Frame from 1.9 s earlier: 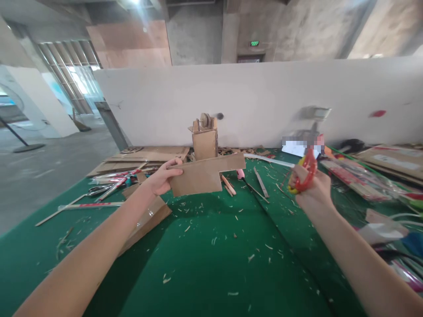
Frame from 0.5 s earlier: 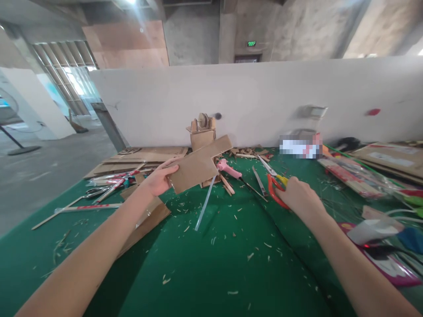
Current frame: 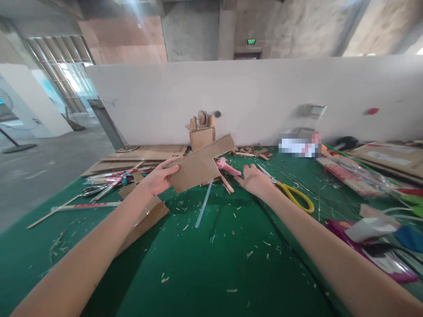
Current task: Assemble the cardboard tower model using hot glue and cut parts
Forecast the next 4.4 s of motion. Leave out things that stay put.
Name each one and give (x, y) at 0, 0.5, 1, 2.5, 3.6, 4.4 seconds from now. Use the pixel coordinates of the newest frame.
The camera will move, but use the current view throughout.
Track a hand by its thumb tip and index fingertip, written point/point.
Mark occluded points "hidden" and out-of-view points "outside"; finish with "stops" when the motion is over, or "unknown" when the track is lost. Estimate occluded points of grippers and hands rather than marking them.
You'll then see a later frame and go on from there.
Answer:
notched cardboard sheet: (196, 168) (192, 161) (192, 175) (194, 194) (190, 185) (185, 182)
pink hot glue gun: (227, 166) (235, 162) (236, 158) (232, 157) (235, 159) (235, 159)
left hand: (180, 167)/(181, 158) (175, 165)/(176, 154) (174, 173)/(177, 164) (189, 189)/(190, 188) (186, 181)/(191, 171) (192, 179)/(188, 178)
right hand: (236, 176)/(244, 173) (237, 169)/(241, 173) stops

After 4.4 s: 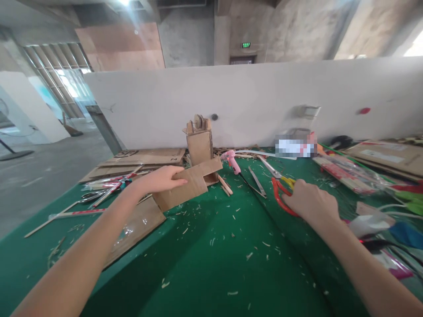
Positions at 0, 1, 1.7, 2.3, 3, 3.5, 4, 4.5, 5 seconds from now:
red and yellow scissors: (280, 180) (239, 194) (241, 197) (231, 213) (253, 183) (252, 186) (243, 192) (237, 194) (237, 194)
notched cardboard sheet: (184, 186) (183, 188) (191, 191) (167, 202) (153, 200) stops
small cardboard cutout: hidden hidden hidden (209, 168) (209, 168) (214, 180) (212, 165) (213, 169) (213, 169)
left hand: (190, 183)/(187, 182) (188, 179)/(193, 174) (196, 185)/(201, 180) (167, 201)/(176, 193) (206, 185)/(204, 185) (213, 180)/(211, 182) (216, 168)/(212, 170) (219, 171)/(213, 172) (221, 171)/(217, 175)
right hand: (288, 196)/(295, 196) (230, 203)/(236, 210) (231, 203)/(245, 212) (222, 221)/(241, 231) (249, 191)/(241, 198) (249, 189)/(239, 199) (236, 203)/(235, 204) (231, 208)/(231, 205) (229, 206)/(238, 213)

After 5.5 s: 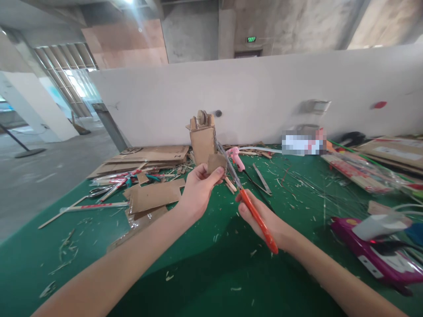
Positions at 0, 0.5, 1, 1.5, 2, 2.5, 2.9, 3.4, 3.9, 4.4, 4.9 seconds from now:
right hand: (236, 203)/(240, 208) (236, 202)/(242, 210) (237, 201)/(247, 212) (237, 203)/(242, 211) (238, 203)/(243, 212) (237, 203)/(247, 213) (237, 206)/(244, 211) (236, 203)/(245, 214) (238, 207)/(240, 211) (237, 206)/(245, 215) (237, 207)/(245, 213)

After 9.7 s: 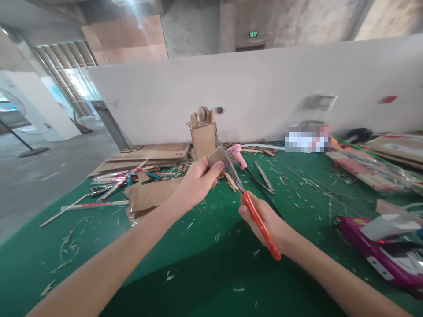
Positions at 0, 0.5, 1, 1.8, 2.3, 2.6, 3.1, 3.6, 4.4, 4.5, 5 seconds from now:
left hand: (225, 160)/(224, 172) (222, 160)/(221, 173) (223, 160)/(219, 175) (223, 161)/(219, 174) (223, 160)/(220, 172) (223, 160)/(221, 172) (222, 162)/(217, 176) (224, 160)/(220, 173) (224, 165)/(217, 179) stops
right hand: (236, 205)/(245, 212) (239, 209)/(243, 211) (236, 205)/(245, 212) (238, 205)/(248, 212) (240, 208)/(243, 211) (237, 206)/(245, 214) (240, 208)/(244, 214) (236, 209)/(245, 214) (241, 212)/(243, 214) stops

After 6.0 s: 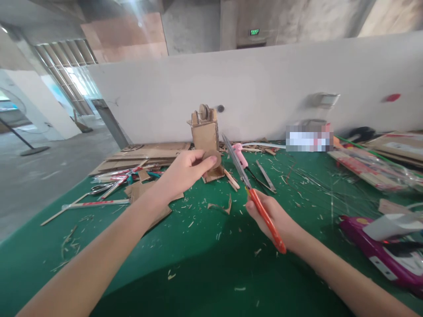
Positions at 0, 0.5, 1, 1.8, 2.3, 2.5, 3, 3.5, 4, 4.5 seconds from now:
small cardboard cutout: (212, 159) (217, 163) (219, 164) (212, 168) (214, 171) (215, 165) (217, 163) (217, 163) (218, 165) (215, 166)
left hand: (218, 159)/(207, 173) (221, 163)/(214, 176) (222, 163)/(215, 178) (217, 166)/(213, 178) (220, 172)/(221, 180) (220, 167)/(215, 176) (224, 166)/(217, 176) (224, 165)/(219, 176) (226, 167)/(218, 179) (221, 168)/(212, 180)

